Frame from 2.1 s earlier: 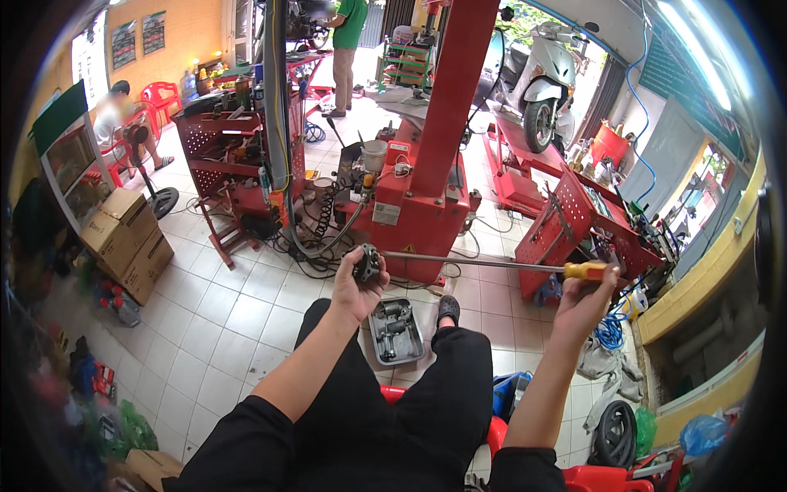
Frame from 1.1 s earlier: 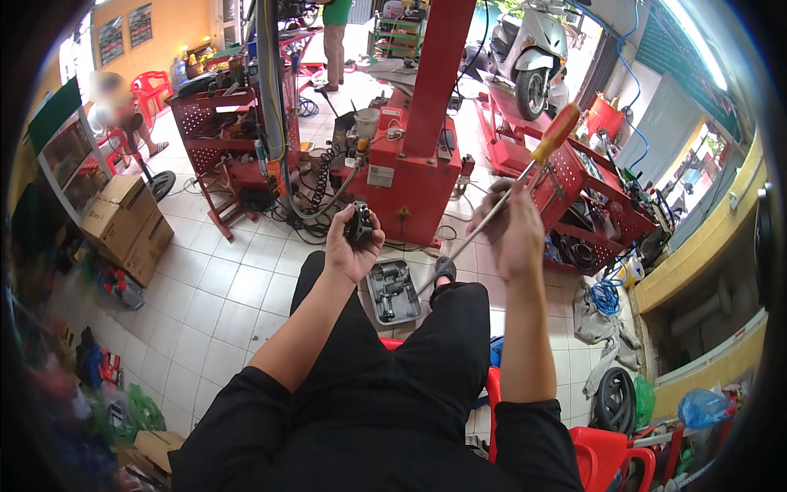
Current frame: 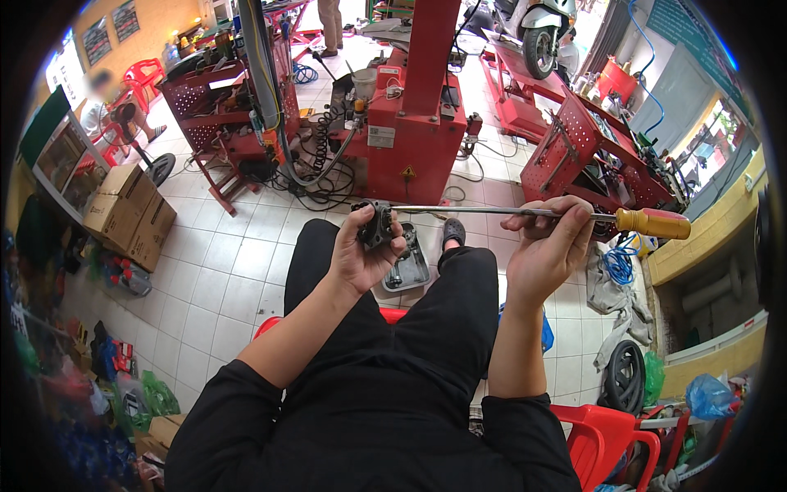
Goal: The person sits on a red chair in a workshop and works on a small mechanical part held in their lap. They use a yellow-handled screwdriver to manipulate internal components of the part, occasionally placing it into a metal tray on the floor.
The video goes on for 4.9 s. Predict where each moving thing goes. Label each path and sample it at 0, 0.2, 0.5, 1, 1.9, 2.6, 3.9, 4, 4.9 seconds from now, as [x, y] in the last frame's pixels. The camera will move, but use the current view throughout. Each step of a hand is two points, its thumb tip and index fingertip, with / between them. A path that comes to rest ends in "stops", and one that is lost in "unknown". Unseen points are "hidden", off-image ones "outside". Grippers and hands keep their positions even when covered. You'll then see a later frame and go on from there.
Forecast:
long yellow and red screwdriver: [541, 213] [541, 214] [546, 219] [534, 199] [539, 198] [537, 201] [532, 198] [530, 198] [542, 216]
metal motor end cap: [376, 225] [376, 225] [381, 230] [380, 229] hidden [389, 250] [387, 251] [385, 251] [379, 239]
right hand: [584, 208]/[557, 204] [582, 212]/[557, 208] [566, 211]/[544, 211] [533, 199]/[524, 196] [515, 200]/[508, 196] [516, 207]/[510, 203] [499, 207]/[493, 203] [494, 207]/[490, 204] [518, 212]/[511, 211]

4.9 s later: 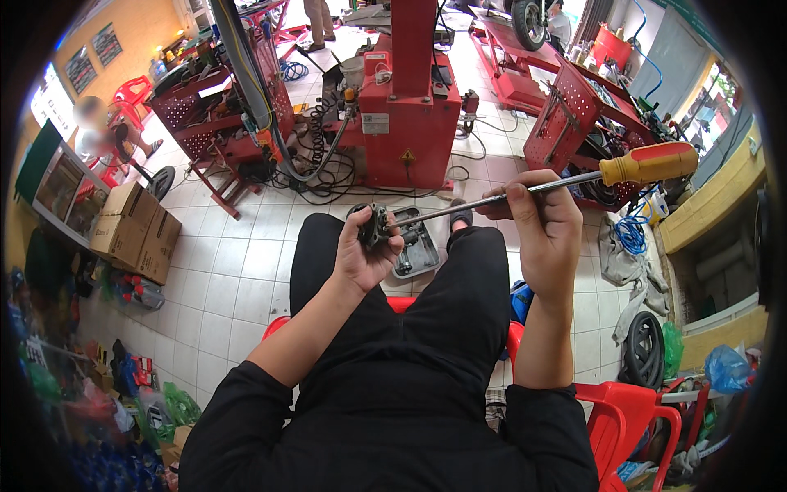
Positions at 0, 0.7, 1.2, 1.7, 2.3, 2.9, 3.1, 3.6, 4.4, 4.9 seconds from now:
long yellow and red screwdriver: [541, 188] [542, 196] [538, 188] [533, 192] [517, 195] [508, 184] [510, 184] [477, 227] [462, 241] [359, 358]
left hand: [366, 207]/[374, 213] [368, 209]/[375, 215] [366, 209]/[372, 213] [363, 207]/[371, 214] [370, 209]/[379, 216] [370, 208]/[378, 215] [368, 208]/[378, 215] [349, 202]/[368, 215] [357, 216]/[370, 228] [357, 217]/[372, 225]
right hand: [514, 186]/[507, 186] [492, 195]/[495, 194] [487, 199]/[487, 190] [483, 193]/[479, 197] [483, 204]/[470, 199] [480, 188]/[473, 189] [480, 186]/[477, 190] [420, 228]/[416, 227] [397, 238]/[403, 236] [351, 329]/[363, 322]

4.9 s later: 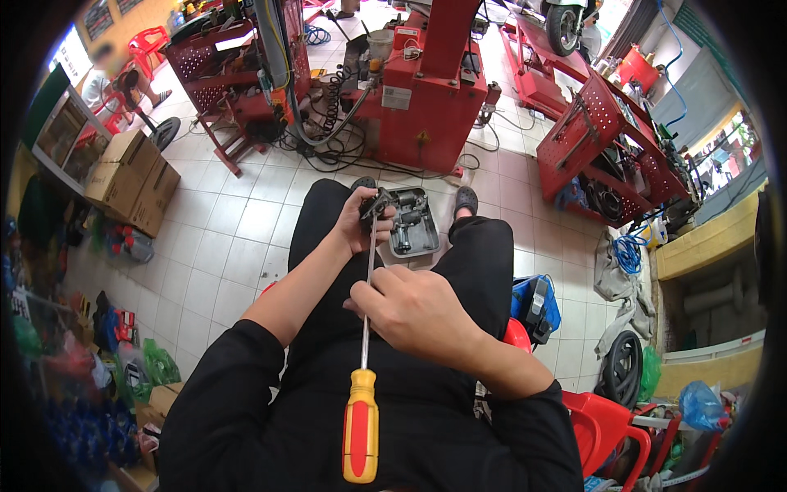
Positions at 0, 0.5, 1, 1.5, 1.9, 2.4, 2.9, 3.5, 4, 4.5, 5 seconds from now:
long yellow and red screwdriver: [365, 338] [360, 351] [466, 289] [462, 275] [466, 261] [470, 261] [461, 253] [467, 241] stops
right hand: [360, 307]/[374, 300] [362, 459]/[328, 458] [448, 368]/[570, 366] [510, 392]/[585, 313] [526, 364]/[566, 310] [479, 317]/[537, 295] [473, 296]/[500, 273] [480, 274]/[539, 227] [478, 270]/[537, 227] [479, 266]/[541, 229] [470, 264]/[542, 234]

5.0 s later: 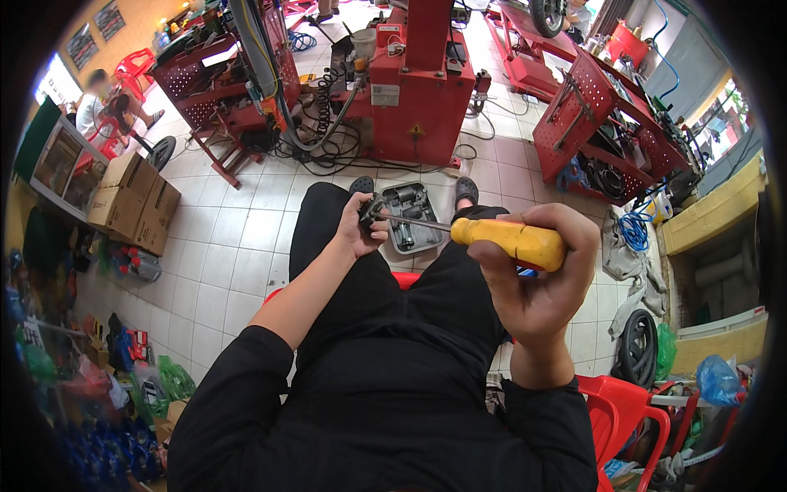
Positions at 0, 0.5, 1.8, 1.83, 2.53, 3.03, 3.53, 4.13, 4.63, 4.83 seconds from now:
long yellow and red screwdriver: [455, 229] [460, 232] [450, 276] [451, 277] [468, 286] [465, 285] [444, 298] [434, 302] [507, 239] [493, 245]
metal motor end cap: [371, 212] [371, 211] [384, 220] stops
left hand: [370, 195]/[380, 201] [369, 192]/[375, 209] [382, 201]/[392, 217] [382, 201]/[392, 217] [383, 202]/[391, 220] [384, 202]/[393, 220] [382, 200]/[392, 217] [385, 201]/[387, 215] [390, 206]/[392, 223] [388, 204]/[391, 221]
right hand: [454, 253]/[527, 215] [460, 238]/[526, 235] [536, 423]/[503, 326] [539, 424]/[504, 330] [572, 427]/[517, 361] [565, 431]/[511, 364] [489, 446]/[464, 386] [471, 449]/[450, 393] [652, 292]/[583, 248] [640, 323]/[567, 266]

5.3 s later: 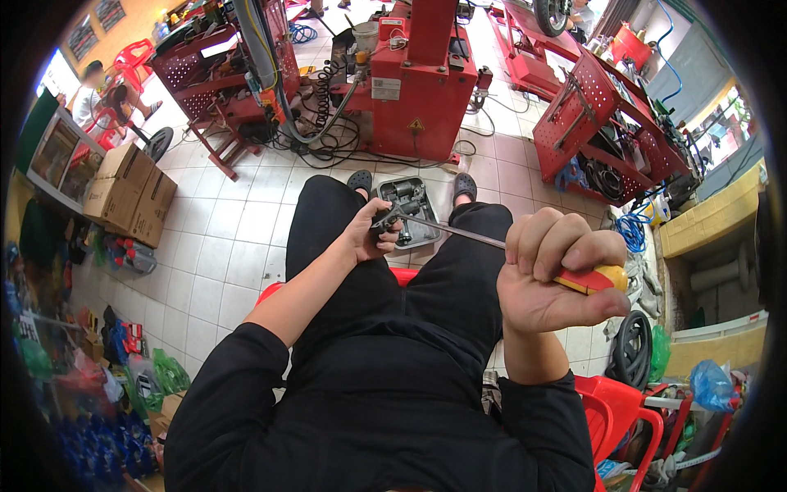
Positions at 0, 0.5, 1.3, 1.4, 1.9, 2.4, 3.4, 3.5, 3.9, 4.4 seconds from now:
long yellow and red screwdriver: [499, 245] [493, 251] [498, 248] [496, 248] [523, 251] [511, 223] [451, 178] [435, 172] [426, 186] [435, 173]
metal motor end cap: [386, 219] [387, 220] [387, 219] [387, 219] [389, 203] [400, 199] [389, 156] [388, 139] [414, 137] [391, 139]
left hand: [388, 201]/[391, 218] [387, 201]/[392, 219] [388, 202]/[390, 217] [387, 200]/[390, 216] [369, 195]/[396, 200] [376, 188]/[396, 194] [367, 148]/[388, 154] [373, 131]/[388, 136] [405, 127]/[408, 134] [375, 129]/[396, 133]
right hand: [628, 339]/[572, 259] [608, 360]/[554, 282] [608, 342]/[560, 261] [608, 350]/[556, 267] [641, 363]/[591, 293] [561, 215]/[563, 212] [446, 139]/[451, 143] [424, 145]/[434, 147] [416, 186]/[423, 180] [439, 145]/[441, 146]

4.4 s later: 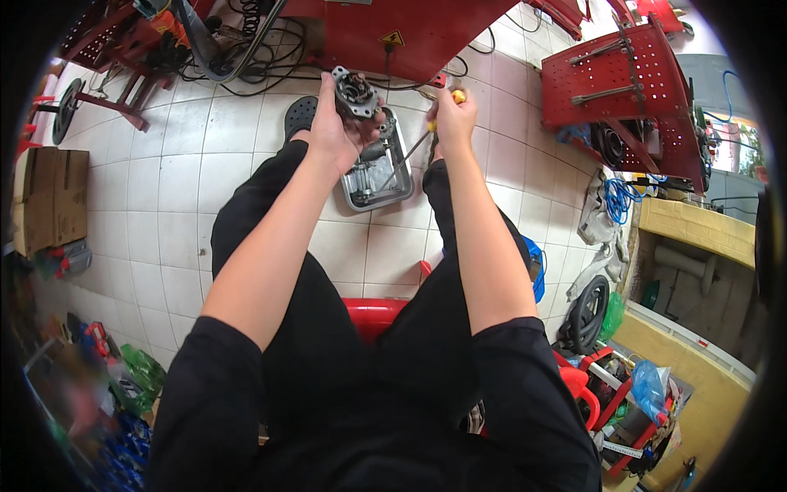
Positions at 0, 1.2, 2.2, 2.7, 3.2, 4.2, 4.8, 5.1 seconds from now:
long yellow and red screwdriver: [422, 139] [374, 213] [424, 243] [424, 194] [390, 211] [408, 200] [410, 198] [406, 205]
metal motor end cap: [354, 93] [340, 111] [307, 72] [418, 169] [343, 164] [346, 166] stops
dark cylindrical motor body: [373, 151] [370, 156] [384, 157] [375, 168] [332, 185] [339, 178] stops
left hand: [324, 76]/[364, 80] [307, 94]/[347, 98] [262, 53]/[336, 52] [433, 213]/[419, 110] [363, 224]/[347, 158] [360, 200]/[346, 163] stops
right hand: [435, 94]/[437, 95] [377, 149]/[383, 158] [395, 196]/[417, 141] [385, 205]/[404, 169] [343, 235]/[362, 162] [357, 209]/[364, 159] stops

